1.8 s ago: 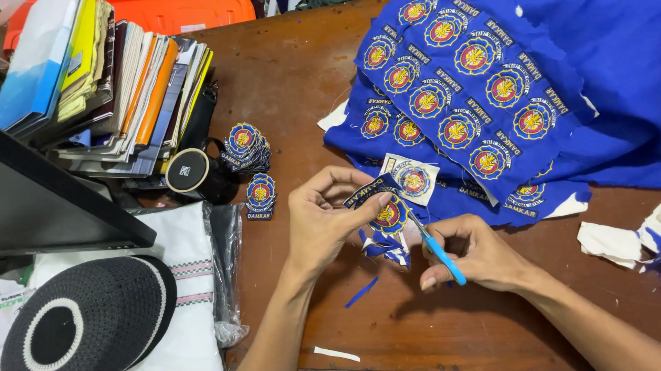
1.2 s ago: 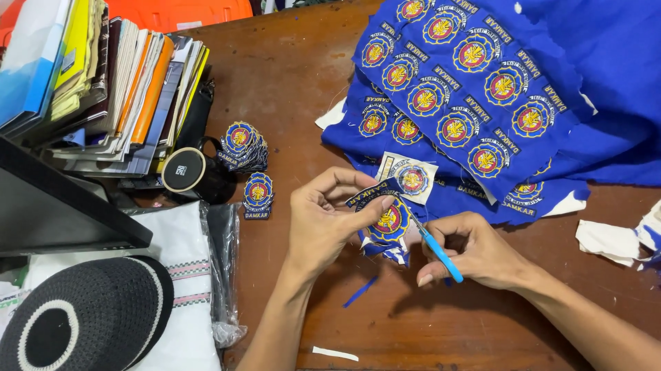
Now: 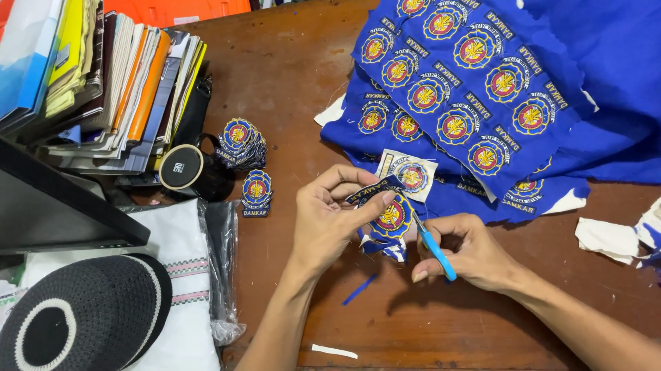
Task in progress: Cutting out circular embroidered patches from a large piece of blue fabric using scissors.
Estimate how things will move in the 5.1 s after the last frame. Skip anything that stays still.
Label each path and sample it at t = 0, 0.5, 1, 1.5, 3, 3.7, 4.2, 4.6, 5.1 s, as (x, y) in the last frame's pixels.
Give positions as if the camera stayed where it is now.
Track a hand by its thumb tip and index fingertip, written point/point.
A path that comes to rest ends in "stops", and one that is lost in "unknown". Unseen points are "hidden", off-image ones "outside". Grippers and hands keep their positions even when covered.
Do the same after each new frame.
blue-handled scissors: (426, 236) (425, 237) (425, 237) (425, 236) (436, 230) (462, 210) (445, 219) (427, 241) (433, 242)
embroidered DAMKAR patch: (386, 208) (385, 210) (385, 210) (385, 208) (366, 199) (401, 225) (376, 209) (361, 198) (361, 200)
left hand: (388, 197)/(375, 182) (388, 197)/(375, 185) (387, 197)/(374, 184) (388, 198)/(375, 184) (379, 191)/(373, 172) (414, 214)/(404, 196) (391, 196)/(380, 179) (375, 191)/(370, 177) (377, 193)/(371, 176)
right hand: (407, 277)/(435, 270) (402, 280)/(435, 271) (402, 282)/(434, 273) (406, 278)/(437, 269) (424, 269)/(460, 261) (424, 229)/(444, 230) (415, 262)/(453, 264) (423, 288)/(445, 275) (426, 290)/(465, 268)

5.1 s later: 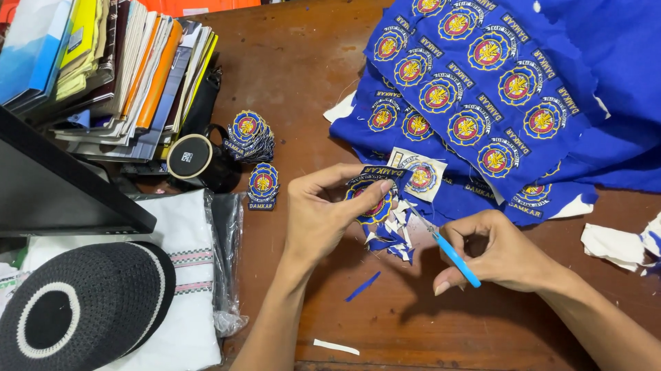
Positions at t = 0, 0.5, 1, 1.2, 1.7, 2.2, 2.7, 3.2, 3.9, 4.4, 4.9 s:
embroidered DAMKAR patch: (373, 195) (381, 200) (381, 200) (381, 198) (382, 199) (381, 198) (381, 198) (380, 199) (382, 198) (389, 198) (394, 196)
right hand: (432, 289)/(473, 267) (431, 290)/(465, 275) (428, 292)/(459, 278) (427, 291)/(459, 279) (425, 288)/(459, 277) (425, 289)/(459, 278) (424, 286)/(458, 276) (421, 288)/(456, 279) (422, 284)/(454, 276) (414, 283)/(443, 275) (411, 286)/(440, 274)

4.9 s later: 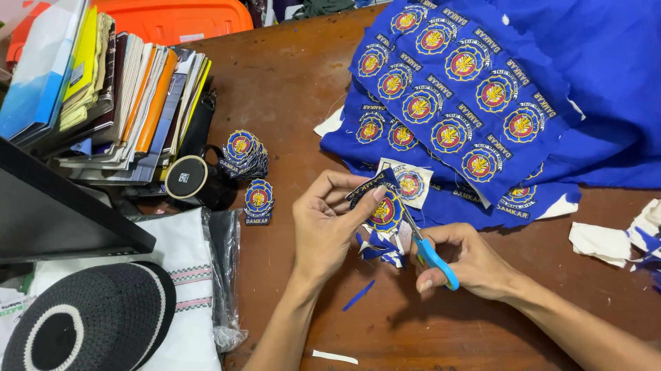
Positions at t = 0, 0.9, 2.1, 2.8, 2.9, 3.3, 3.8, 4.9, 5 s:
right hand: (402, 291)/(430, 278) (398, 278)/(427, 272) (400, 276)/(430, 272) (400, 278)/(431, 275) (401, 279)/(433, 274) (404, 277)/(436, 276) (405, 265)/(434, 264) (394, 280)/(418, 269) (393, 279)/(419, 269)

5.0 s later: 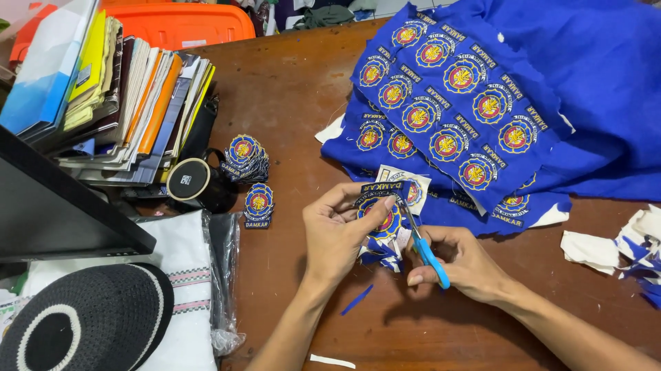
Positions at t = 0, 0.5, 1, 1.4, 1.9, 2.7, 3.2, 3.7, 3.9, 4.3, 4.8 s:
embroidered DAMKAR patch: (379, 212) (381, 213) (382, 213) (382, 212) (382, 213) (379, 214) (385, 219) (387, 219) stops
left hand: (393, 203)/(380, 187) (395, 202)/(380, 188) (395, 203)/(380, 188) (396, 203)/(381, 188) (394, 203)/(381, 188) (393, 202)/(381, 187) (398, 212)/(390, 196) (398, 210)/(390, 196) (402, 215)/(392, 200) stops
right hand: (394, 285)/(419, 275) (398, 279)/(424, 273) (398, 278)/(424, 275) (397, 282)/(425, 277) (396, 282)/(427, 279) (395, 283)/(427, 278) (411, 286)/(417, 271) (408, 283)/(419, 269) (413, 287)/(417, 268) (409, 281)/(423, 272) (407, 283)/(428, 272)

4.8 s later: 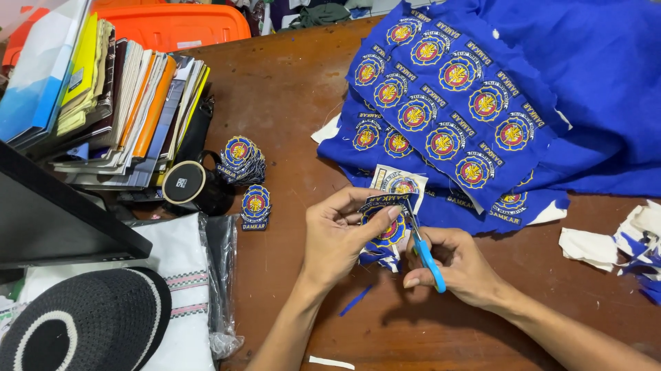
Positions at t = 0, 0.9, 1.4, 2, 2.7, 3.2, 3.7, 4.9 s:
left hand: (397, 213)/(388, 197) (397, 214)/(391, 197) (402, 208)/(396, 222) (402, 214)/(392, 232) (400, 221)/(396, 226) (398, 221)/(391, 232) (400, 223)/(390, 235) (396, 229)/(390, 238)
right hand: (403, 281)/(425, 270) (404, 282)/(429, 272) (407, 276)/(425, 263) (408, 285)/(427, 269) (409, 288)/(427, 271) (407, 288)/(430, 273) (408, 288)/(432, 273) (407, 295)/(430, 277)

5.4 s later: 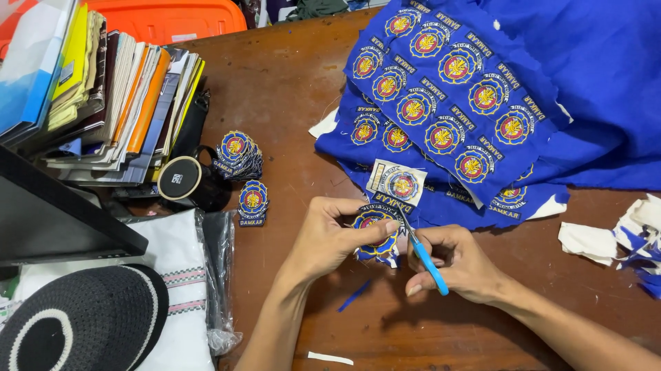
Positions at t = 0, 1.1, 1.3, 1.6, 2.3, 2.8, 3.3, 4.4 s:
left hand: (395, 226)/(391, 233) (387, 213)/(380, 215) (392, 218)/(385, 210) (390, 220)/(385, 211) (387, 217)/(382, 208) (387, 214)/(382, 207) (392, 217)/(387, 213) (392, 217)/(385, 210)
right hand: (405, 289)/(435, 270) (406, 289)/(433, 268) (405, 295)/(420, 276) (407, 292)/(420, 272) (400, 284)/(416, 267) (395, 284)/(414, 269) (404, 289)/(422, 269) (400, 288)/(422, 277)

